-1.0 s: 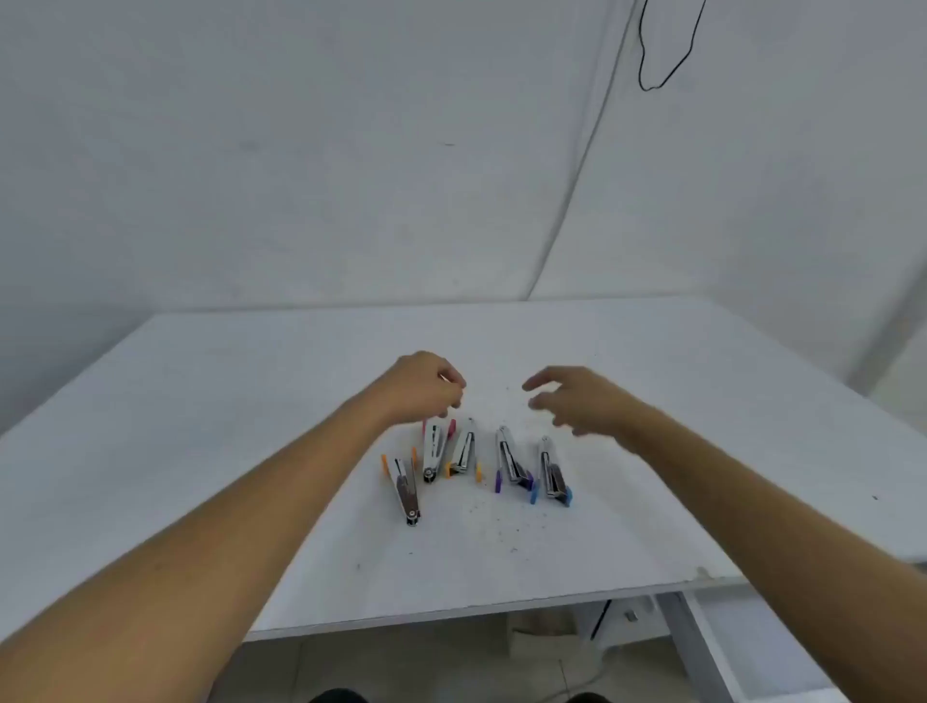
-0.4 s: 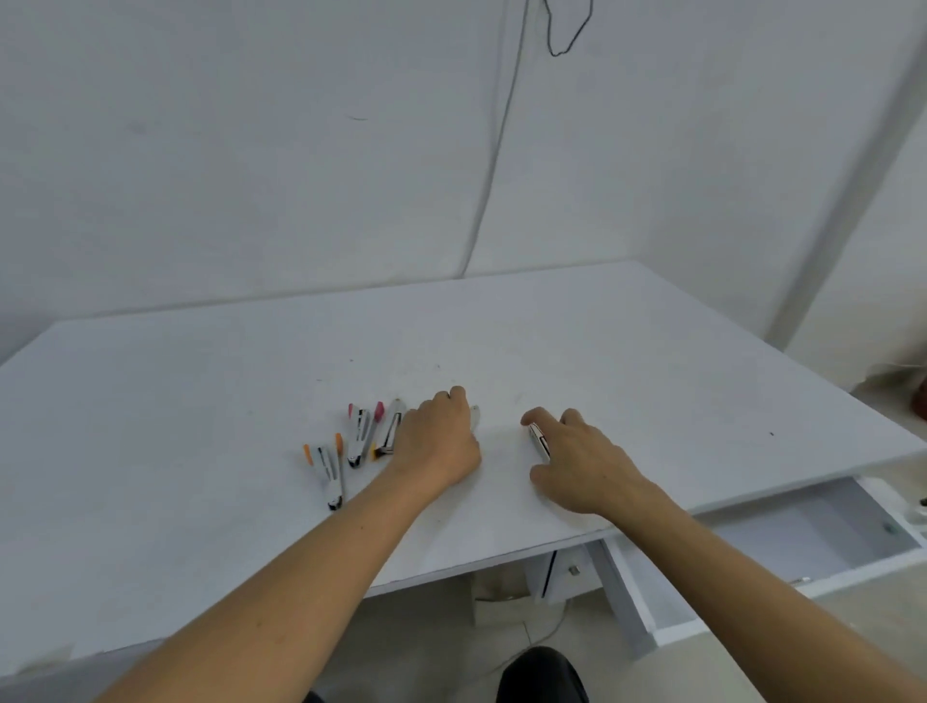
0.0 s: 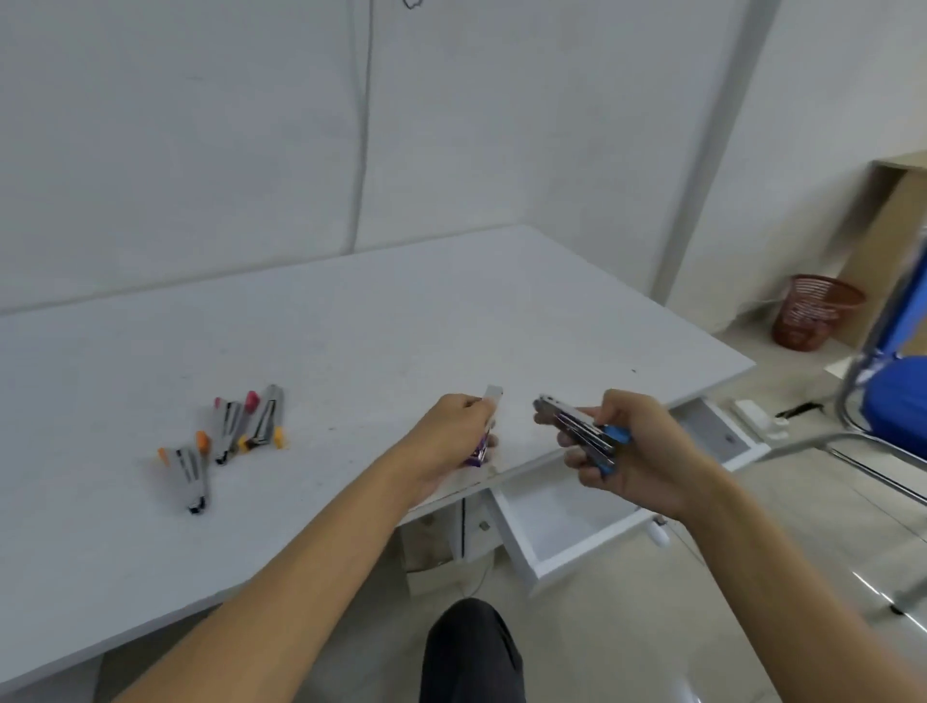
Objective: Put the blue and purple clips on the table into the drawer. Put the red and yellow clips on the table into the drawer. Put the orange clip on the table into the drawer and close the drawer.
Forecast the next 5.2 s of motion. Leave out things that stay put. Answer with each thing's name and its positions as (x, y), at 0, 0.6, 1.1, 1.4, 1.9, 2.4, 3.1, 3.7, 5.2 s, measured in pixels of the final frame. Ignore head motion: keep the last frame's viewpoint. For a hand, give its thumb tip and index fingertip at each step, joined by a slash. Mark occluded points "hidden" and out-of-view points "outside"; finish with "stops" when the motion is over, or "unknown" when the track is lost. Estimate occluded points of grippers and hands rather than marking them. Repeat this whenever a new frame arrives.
blue-tipped metal clip: (582, 432) (621, 447) (630, 486) stops
purple-tipped metal clip: (484, 428) (555, 451) (609, 468) (588, 498) stops
red-tipped metal clip: (230, 428) (230, 428) (230, 428) (230, 428) (230, 428) (238, 420) (575, 472) hidden (575, 474)
yellow-tipped metal clip: (267, 420) (267, 420) (267, 420) (267, 420) (267, 420) (300, 412) (643, 476) hidden (612, 470)
left hand: (491, 408)/(496, 427) (596, 496)/(585, 485) (601, 486)/(605, 470) (561, 514)/(574, 500) (250, 449)/(238, 406) (240, 432)/(224, 416) (562, 506)/(566, 506) (559, 503)/(568, 498) (133, 515)/(142, 489)
right hand: (593, 428)/(542, 430) (627, 467)/(616, 451) (653, 444)/(643, 454) (570, 421)/(551, 424) (311, 443)/(315, 406) (308, 438)/(306, 408) (646, 486)/(655, 504) (575, 473)/(569, 472) (221, 484)/(222, 454)

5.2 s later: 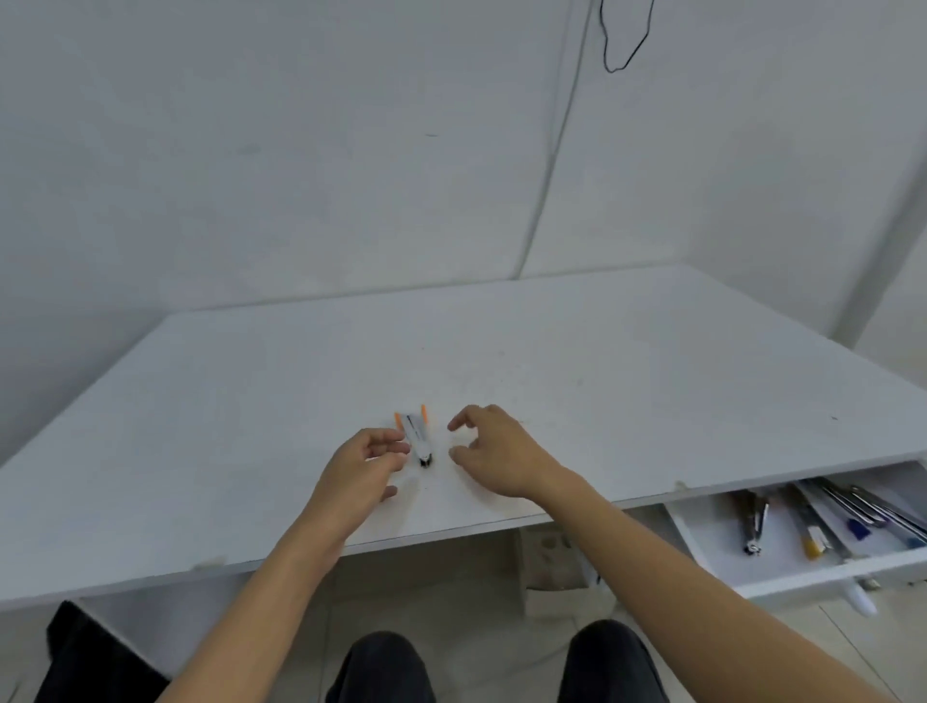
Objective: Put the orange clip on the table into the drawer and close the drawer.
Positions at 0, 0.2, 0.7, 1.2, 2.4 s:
orange-tipped metal clip: (417, 436) (414, 435) (608, 444) (779, 538) (736, 505)
left hand: (399, 454)/(405, 436) (382, 459)/(384, 441) (525, 467)/(524, 448) (713, 468)/(728, 457) (793, 520)/(728, 438)
right hand: (452, 446)/(448, 424) (410, 450)/(404, 421) (636, 458)/(602, 426) (797, 543)/(777, 542) (776, 578)/(880, 559)

